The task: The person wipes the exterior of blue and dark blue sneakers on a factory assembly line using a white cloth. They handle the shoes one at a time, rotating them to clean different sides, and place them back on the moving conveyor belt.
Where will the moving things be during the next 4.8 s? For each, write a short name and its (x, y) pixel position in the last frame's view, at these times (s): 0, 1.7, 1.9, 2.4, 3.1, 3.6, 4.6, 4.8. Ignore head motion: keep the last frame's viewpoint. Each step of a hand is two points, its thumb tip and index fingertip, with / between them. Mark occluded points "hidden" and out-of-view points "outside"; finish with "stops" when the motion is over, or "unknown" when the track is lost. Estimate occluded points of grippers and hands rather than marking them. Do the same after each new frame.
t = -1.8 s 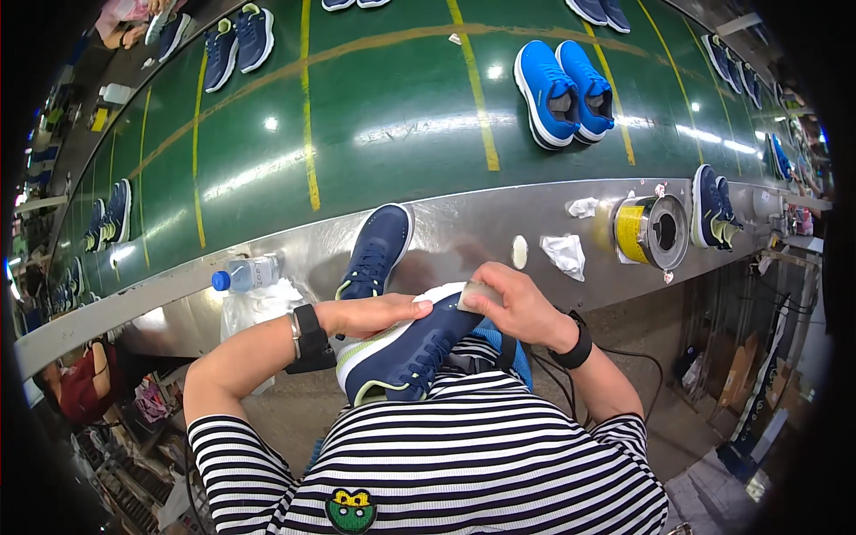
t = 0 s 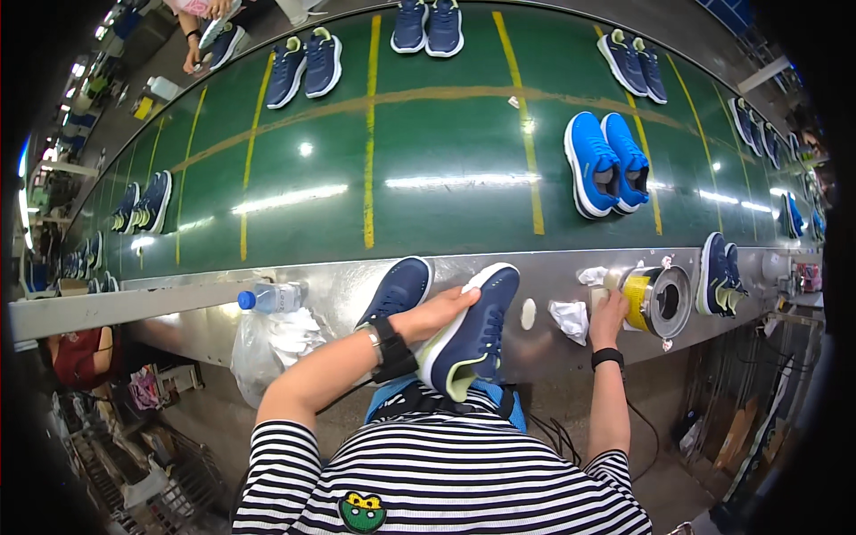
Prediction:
navy sneaker with white sole: (471, 332) (392, 302) (392, 305) (412, 312) (382, 305) (350, 298) (451, 152) (441, 197)
navy sneaker with white sole: (396, 294) (382, 295) (382, 299) (376, 307) (351, 287) (346, 273) (427, 162) (434, 169)
left hand: (477, 292)/(484, 300) (394, 340)/(360, 296) (385, 324)/(362, 291) (363, 315)/(356, 293) (332, 276)/(354, 273) (327, 257)/(359, 253) (434, 197)/(430, 191) (435, 251)/(438, 246)
right hand: (604, 300)/(613, 286) (450, 341)/(481, 294) (446, 343)/(476, 292) (473, 332)/(484, 311) (472, 274)/(463, 270) (473, 250)/(443, 247) (491, 193)/(505, 181) (512, 198)/(516, 193)

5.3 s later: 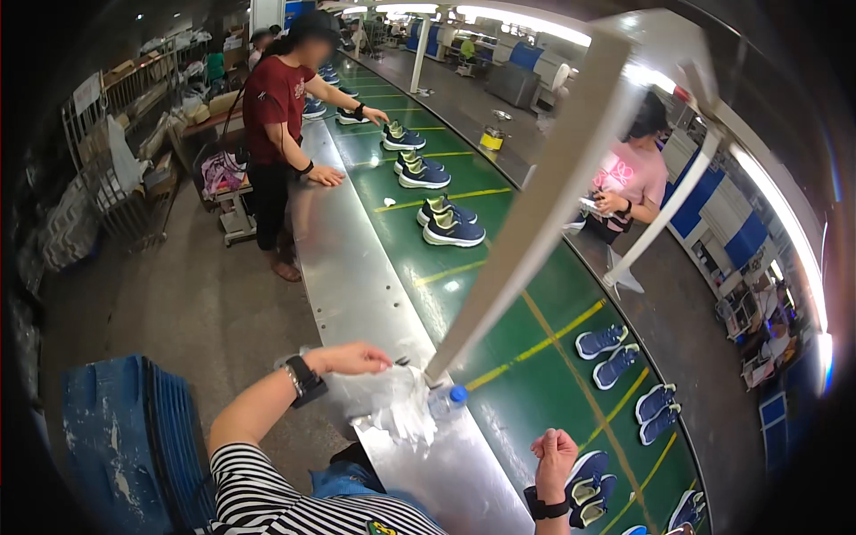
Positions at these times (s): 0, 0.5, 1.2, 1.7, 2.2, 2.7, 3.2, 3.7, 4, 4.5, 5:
navy sneaker with white sole: (453, 231) (455, 229) (448, 254) (343, 369) outside outside outside outside outside outside outside
navy sneaker with white sole: (445, 214) (445, 214) (424, 231) (334, 325) (532, 527) (508, 525) (506, 533) outside outside (530, 530) (507, 529)
left hand: (387, 370)/(392, 371) (439, 255)/(449, 251) (427, 273)/(426, 256) (296, 372)/(298, 340) outside/(466, 532) (461, 519)/(468, 494) (466, 527)/(475, 520) (473, 529)/(482, 519) (476, 528)/(502, 507) (469, 528)/(500, 498) (485, 510)/(484, 497)
right hand: (549, 431)/(543, 439) (512, 337)/(547, 327) (485, 339)/(538, 324) (555, 534)/(609, 517) unknown

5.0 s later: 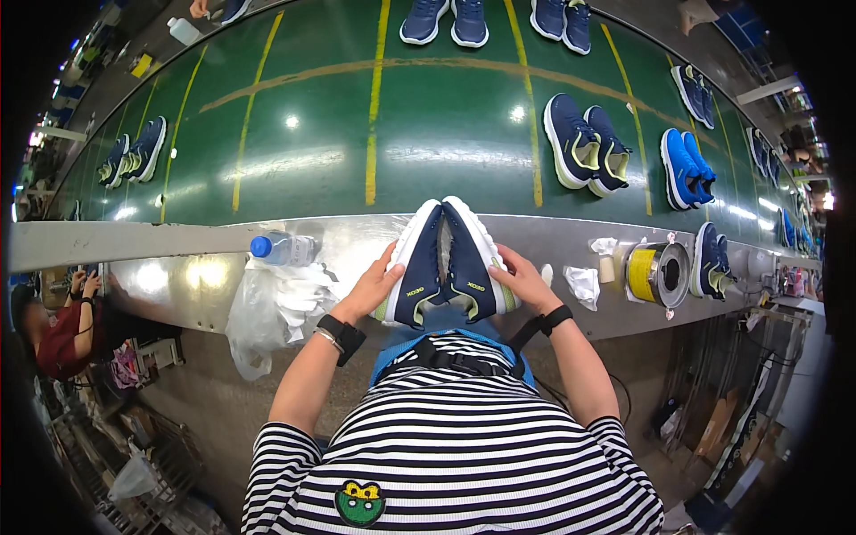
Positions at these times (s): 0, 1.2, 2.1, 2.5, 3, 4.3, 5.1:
navy sneaker with white sole: (472, 261) (479, 220) (523, 134) (539, 142) stops
navy sneaker with white sole: (416, 263) (405, 218) (459, 137) (499, 141) stops
navy sneaker with white sole: (705, 261) (705, 261) (705, 261) (705, 261) (694, 257) (421, 277) (398, 260)
navy sneaker with white sole: (721, 265) (721, 265) (721, 265) (721, 265) (712, 263) (473, 255) (465, 250)
left hand: (397, 261)/(394, 245) (371, 208)/(399, 207) (431, 154)/(424, 157) (420, 208)/(419, 202) (626, 304)/(629, 297) (417, 311)/(397, 269) (384, 293)/(392, 285)
right hand: (491, 270)/(491, 245) (513, 213)/(486, 207) (502, 185)/(507, 172) (701, 310)/(699, 307) (695, 276)/(697, 280) (491, 307)/(506, 278) (489, 283)/(482, 274)

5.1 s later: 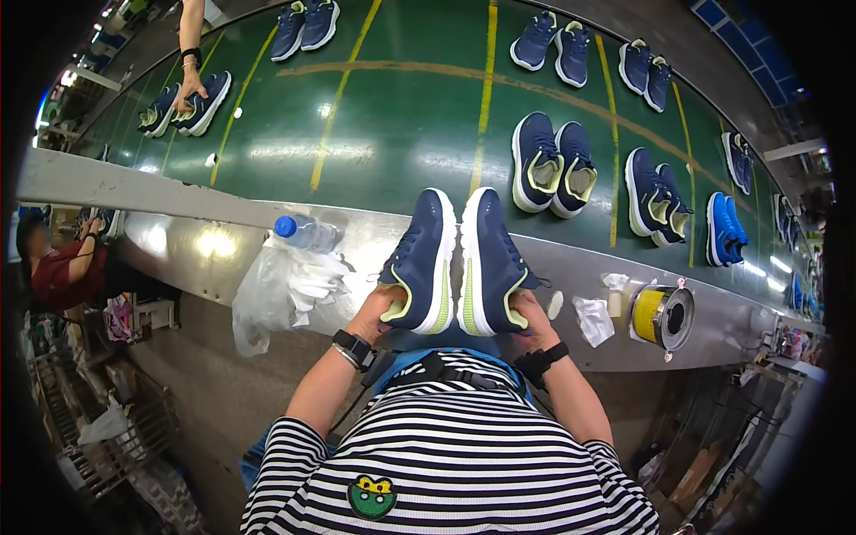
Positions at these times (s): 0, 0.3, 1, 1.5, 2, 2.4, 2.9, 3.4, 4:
navy sneaker with white sole: (423, 262) (420, 260) (416, 262) (409, 272) (395, 249) (401, 222) (389, 207) (371, 202) (371, 197)
navy sneaker with white sole: (490, 262) (490, 265) (467, 257) (464, 265) (480, 246) (469, 229) (465, 227) (464, 254) (380, 220)
left hand: (404, 292)/(413, 286) (404, 291)/(398, 250) (412, 297)/(385, 254) (384, 262)/(389, 254) (361, 233)/(384, 240) (362, 211)/(388, 215) (347, 207)/(372, 203) (330, 205)/(356, 196) (352, 214)/(342, 196)
right hand: (507, 299)/(501, 289) (501, 298)/(498, 277) (474, 303)/(505, 260) (491, 271)/(487, 259) (511, 242)/(492, 242) (502, 226)/(477, 219) (500, 227)/(474, 219) (499, 267)/(496, 261) (386, 251)/(396, 249)

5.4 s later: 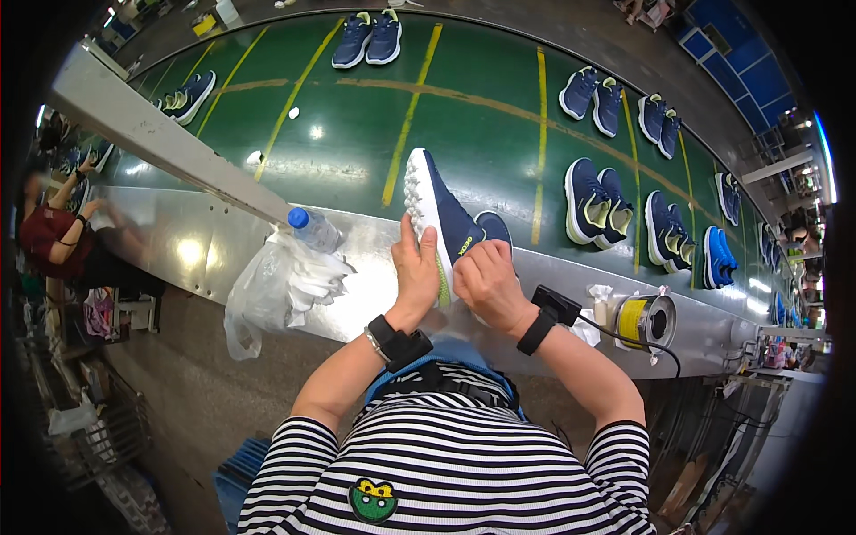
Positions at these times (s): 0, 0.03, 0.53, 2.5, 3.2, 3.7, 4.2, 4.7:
navy sneaker with white sole: (440, 225) (440, 225) (418, 218) (406, 227) (441, 196) (468, 167) (470, 185) (482, 160)
navy sneaker with white sole: (494, 241) (494, 241) (494, 241) (472, 263) (519, 209) (528, 183) (515, 189) (528, 207)
left hand: (429, 229)/(408, 218) (427, 229)/(407, 218) (392, 219)/(390, 206) (374, 221)/(397, 220) (415, 190)/(439, 192) (447, 157)/(470, 164) (455, 172)/(449, 175) (497, 199)/(493, 174)
right hand: (461, 277)/(461, 275) (458, 281)/(459, 278) (465, 311)/(466, 304) (486, 297)/(488, 276) (532, 219)/(517, 223) (537, 216)/(530, 208) (522, 215)/(522, 206) (528, 247)/(528, 233)

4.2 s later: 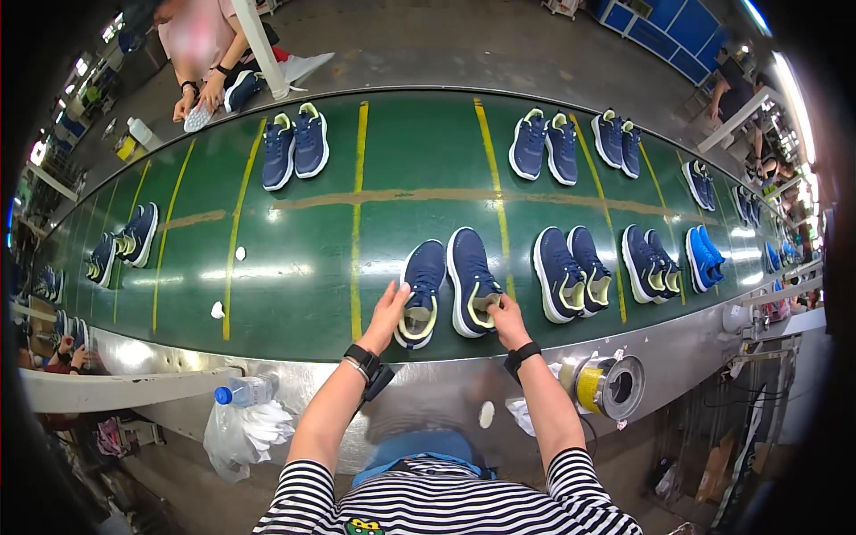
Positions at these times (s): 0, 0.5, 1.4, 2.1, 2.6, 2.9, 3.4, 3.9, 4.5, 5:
navy sneaker with white sole: (420, 292) (422, 281) (422, 281) (412, 276) (404, 303) (404, 303) hidden hidden hidden hidden
navy sneaker with white sole: (471, 281) (485, 309) (478, 311) (454, 272) (455, 282) (455, 282) hidden hidden hidden hidden
navy sneaker with white sole: (144, 234) (144, 234) (144, 234) (144, 234) (144, 234) (144, 234) (144, 234) (164, 227) (135, 371) (323, 525)
navy sneaker with white sole: (131, 237) (131, 237) (131, 237) (131, 237) (131, 237) (131, 237) (131, 237) (147, 226) (127, 344) (261, 399)
left hand: (400, 286)/(397, 282) (447, 325)/(437, 293) (449, 323)/(445, 299) (407, 301)/(397, 276) (386, 425)/(393, 399) (253, 483)/(264, 466) (158, 313)/(154, 289) (167, 263)/(162, 247) (135, 379)/(141, 357) (283, 506)/(299, 488)
right hand: (483, 306)/(482, 293) (494, 349)/(491, 333) (493, 351)/(505, 324) (466, 297)/(474, 282) (426, 321)/(420, 316) (260, 376)/(256, 369) (107, 409)/(105, 346) (114, 433)/(93, 401) (128, 401)/(106, 381) (239, 487)/(205, 462)

